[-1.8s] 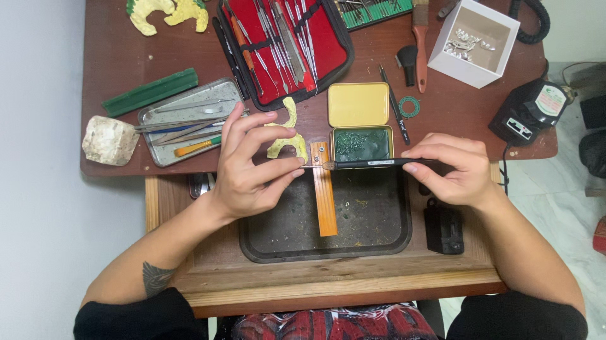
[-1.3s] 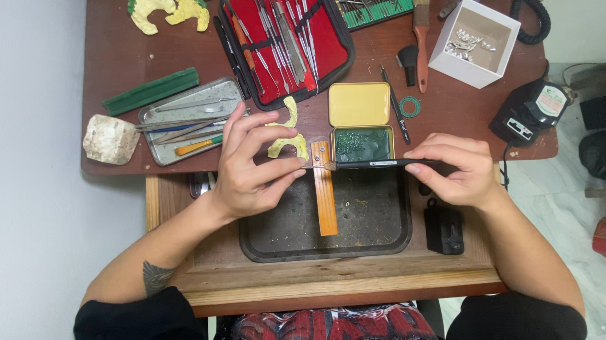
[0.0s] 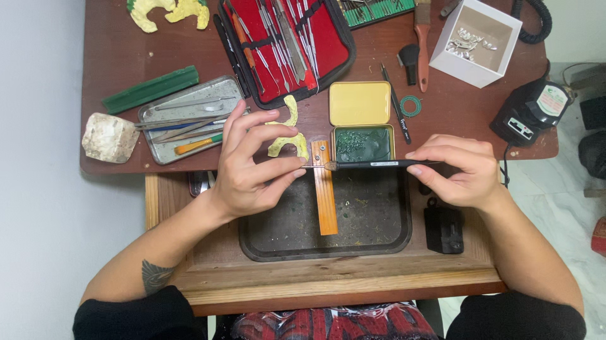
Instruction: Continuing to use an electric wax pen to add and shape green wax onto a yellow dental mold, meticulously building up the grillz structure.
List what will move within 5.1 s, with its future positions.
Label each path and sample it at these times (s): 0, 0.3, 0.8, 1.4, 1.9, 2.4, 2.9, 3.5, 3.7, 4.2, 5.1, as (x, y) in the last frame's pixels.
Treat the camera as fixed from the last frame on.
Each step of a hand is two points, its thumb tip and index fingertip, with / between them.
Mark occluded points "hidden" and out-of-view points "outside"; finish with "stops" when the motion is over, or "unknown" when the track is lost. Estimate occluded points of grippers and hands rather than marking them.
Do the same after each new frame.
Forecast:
black electric wax pen: (378, 164) (378, 165) (372, 164) (370, 167) (371, 166) (378, 165) (376, 165) (369, 172) (361, 175) (354, 167) (341, 179)
left hand: (304, 166)/(302, 165) (302, 165)/(300, 164) (297, 160)/(297, 159) (309, 170)/(305, 151) (307, 169)/(307, 166) (302, 165)/(298, 163) (304, 166)/(303, 165) (321, 177)/(315, 156) (324, 183)/(319, 166) (317, 173)/(310, 159) (321, 180)/(321, 167)
right hand: (410, 165)/(411, 157) (409, 166)/(415, 158) (403, 174)/(412, 160) (403, 171)/(410, 161) (401, 168)/(409, 160) (400, 168)/(402, 158) (398, 165)/(396, 161) (391, 170)/(392, 166) (386, 173)/(386, 169) (398, 166)/(398, 163) (386, 178)/(384, 178)

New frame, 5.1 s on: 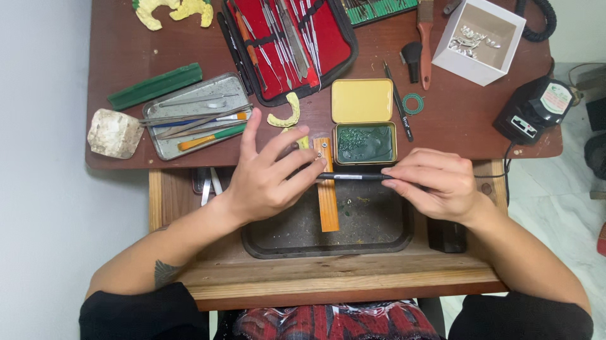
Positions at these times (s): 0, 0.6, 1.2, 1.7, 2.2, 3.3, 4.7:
black electric wax pen: (343, 177) (338, 182) (337, 189) (330, 181) (327, 172) (324, 181) (317, 178)
left hand: (322, 177)/(323, 164) (321, 180)/(327, 177) (332, 196)/(339, 187) (359, 195)/(367, 177) (359, 190)/(351, 187) (355, 206)/(343, 205) (352, 188)/(371, 167)
right hand: (387, 176)/(386, 176) (380, 188)/(378, 182) (384, 184)/(385, 186) (381, 190)/(373, 188) (371, 194)/(367, 188) (369, 206)/(364, 205) (374, 187)/(369, 181)

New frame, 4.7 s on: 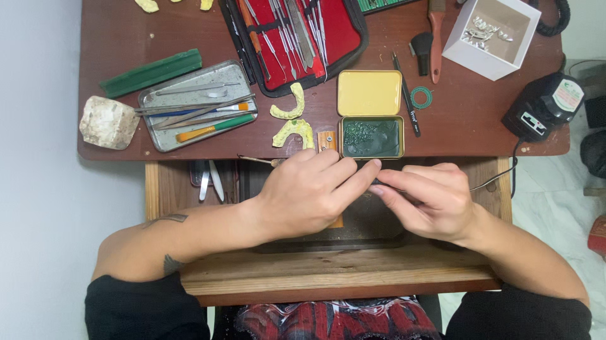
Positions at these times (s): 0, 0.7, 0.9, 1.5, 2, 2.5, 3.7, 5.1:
black electric wax pen: (322, 173) (327, 177) (328, 177) (325, 166) (322, 163) (318, 168) (320, 166) (339, 159)
left hand: (358, 184)/(378, 163) (364, 198)/(381, 183) (366, 198)/(380, 184) (358, 191)/(355, 184) (361, 185)/(356, 177) (365, 195)/(359, 177) (350, 179)/(368, 159) (355, 166)/(375, 147)
right hand: (380, 183)/(375, 177) (385, 200)/(378, 198) (385, 199)/(379, 196) (380, 193)/(370, 185) (384, 191)/(366, 173) (375, 193)/(370, 186) (385, 176)/(384, 173) (381, 167)/(381, 160)

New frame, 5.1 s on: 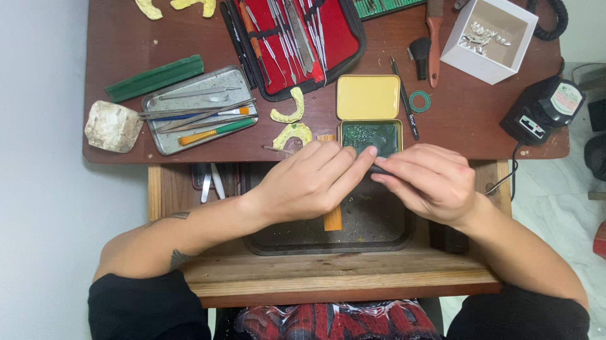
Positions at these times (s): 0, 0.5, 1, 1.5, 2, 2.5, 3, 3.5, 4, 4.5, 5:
black electric wax pen: (338, 162) (380, 148) (406, 192) (424, 167) (421, 178) (423, 185) (429, 182) (428, 183) (429, 184) (473, 151) (457, 158)
left hand: (353, 170)/(373, 151) (340, 145)/(334, 133) (359, 185)/(361, 169) (358, 193)/(361, 167) (352, 172)/(342, 166) (351, 173)/(345, 169) (352, 176)/(347, 171) (352, 175)/(343, 172) (349, 176)/(345, 168) (347, 312)/(362, 279) (337, 302)/(375, 270)
right hand: (379, 171)/(380, 164) (409, 175)/(432, 162) (374, 193)/(372, 179) (386, 178)/(382, 170) (382, 182)/(380, 166) (382, 187)/(370, 171) (387, 184)/(376, 175) (386, 186)/(377, 175) (389, 189)/(380, 174) (434, 145)/(436, 133) (427, 146)/(428, 136)

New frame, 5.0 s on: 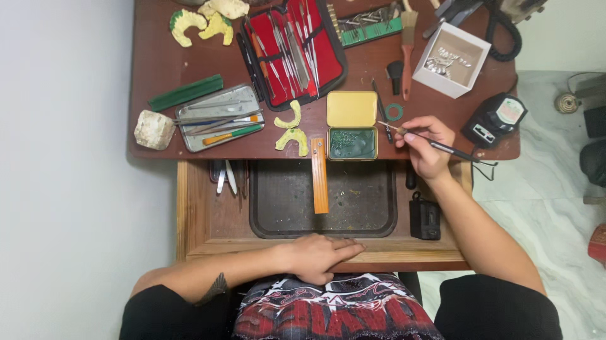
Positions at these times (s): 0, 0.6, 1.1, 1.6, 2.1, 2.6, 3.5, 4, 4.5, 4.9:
black electric wax pen: (434, 144) (458, 116) (438, 119) (441, 126) (440, 131) (441, 129) (430, 132) (427, 135) stops
left hand: (331, 274)/(366, 246) (334, 276)/(371, 248) (332, 280)/(365, 251) (357, 279)/(370, 248) (359, 279)/(370, 249) (358, 280)/(370, 250) (365, 145)/(360, 132) (366, 142)/(361, 135) stops
right hand: (408, 134)/(409, 125) (429, 105)/(427, 94) (409, 112)/(408, 102) (410, 124)/(409, 115) (407, 128)/(410, 119) (409, 126)/(414, 117) (400, 138)/(398, 132) (393, 146)/(395, 134) stops

